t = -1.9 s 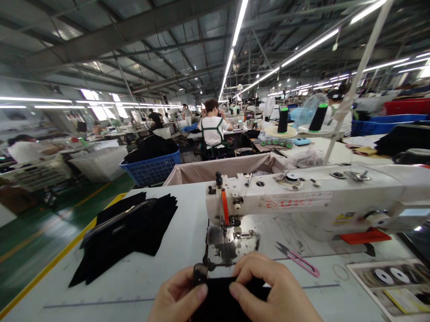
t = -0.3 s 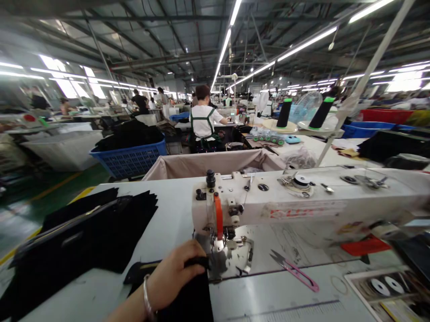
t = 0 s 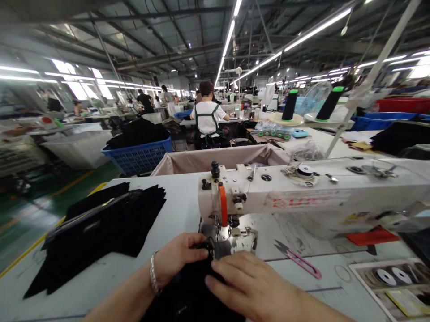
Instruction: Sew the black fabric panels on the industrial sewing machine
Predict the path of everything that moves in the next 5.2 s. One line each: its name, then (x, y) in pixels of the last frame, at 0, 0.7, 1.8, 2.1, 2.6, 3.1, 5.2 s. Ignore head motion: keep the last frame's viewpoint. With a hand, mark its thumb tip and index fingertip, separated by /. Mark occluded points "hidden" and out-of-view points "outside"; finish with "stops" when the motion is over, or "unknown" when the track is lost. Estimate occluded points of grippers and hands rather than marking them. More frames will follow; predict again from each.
black fabric panel with zipper: (188, 291) (190, 259) (187, 251) (187, 250) (186, 249) (188, 251) (189, 238)
right hand: (231, 294)/(213, 286) (218, 260)/(212, 249) (221, 264)/(213, 254) (229, 267)/(215, 257) (236, 242)/(235, 239) (232, 274)/(221, 270) (235, 269)/(222, 265)

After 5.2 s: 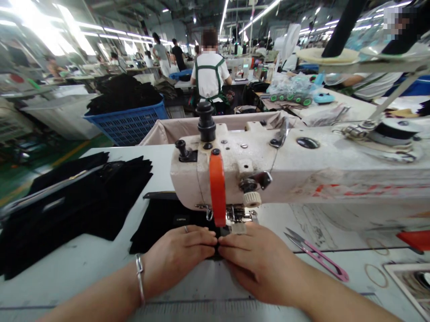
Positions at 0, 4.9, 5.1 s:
black fabric panel with zipper: (175, 225) (187, 252) (187, 254)

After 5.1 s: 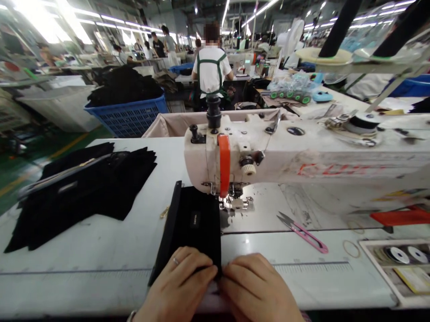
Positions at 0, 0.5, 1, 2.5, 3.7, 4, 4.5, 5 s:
black fabric panel with zipper: (191, 230) (192, 230) (195, 209) (171, 211) (178, 229) (180, 228) (182, 227) (181, 211)
left hand: (209, 277)/(220, 272) (211, 286)/(221, 283) (215, 256)/(223, 251) (210, 217)/(217, 218) (214, 251)/(223, 237) (218, 257)/(223, 237) (220, 258)/(223, 239) (214, 237)/(224, 226)
right hand: (229, 290)/(221, 283) (231, 290)/(220, 280) (225, 261)/(216, 254) (228, 225)/(215, 217) (232, 229)/(218, 227) (235, 229)/(219, 226) (236, 232)/(220, 232) (234, 230)/(216, 221)

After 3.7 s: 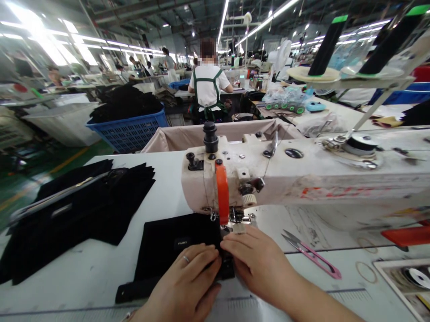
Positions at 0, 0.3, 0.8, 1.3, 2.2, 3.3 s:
black fabric panel with zipper: (177, 254) (180, 253) (181, 251) (181, 232) (186, 201) (178, 213)
left hand: (217, 280)/(226, 263) (221, 287)/(226, 262) (224, 288)/(226, 265) (216, 262)/(226, 249) (206, 230)/(214, 226) (214, 225)/(219, 229)
right hand: (235, 252)/(220, 250) (238, 252)/(221, 249) (240, 256)/(223, 256) (238, 253)/(218, 243) (242, 228)/(244, 234) (229, 231)/(222, 230)

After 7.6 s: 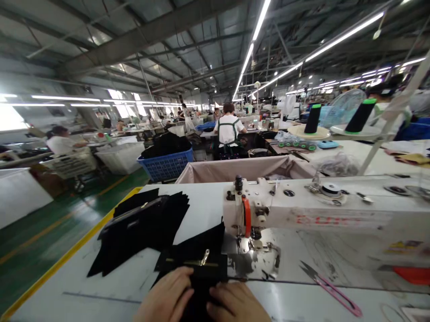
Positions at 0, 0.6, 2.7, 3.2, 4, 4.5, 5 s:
black fabric panel with zipper: (196, 273) (219, 300) (207, 286) (207, 266) (212, 261) (212, 258) (209, 256)
right hand: (211, 316)/(208, 306) (236, 303)/(236, 302) unknown

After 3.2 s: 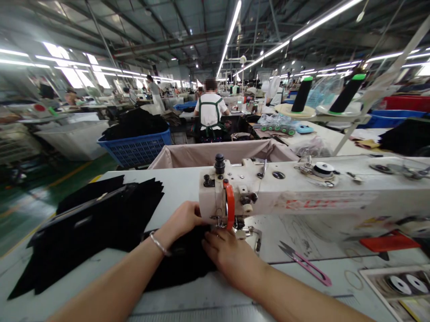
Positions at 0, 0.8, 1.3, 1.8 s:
black fabric panel with zipper: (183, 259) (189, 253) (189, 250) (186, 248)
right hand: (213, 252)/(204, 244) (230, 262)/(216, 251) (231, 264)/(215, 249) (257, 262)/(233, 246)

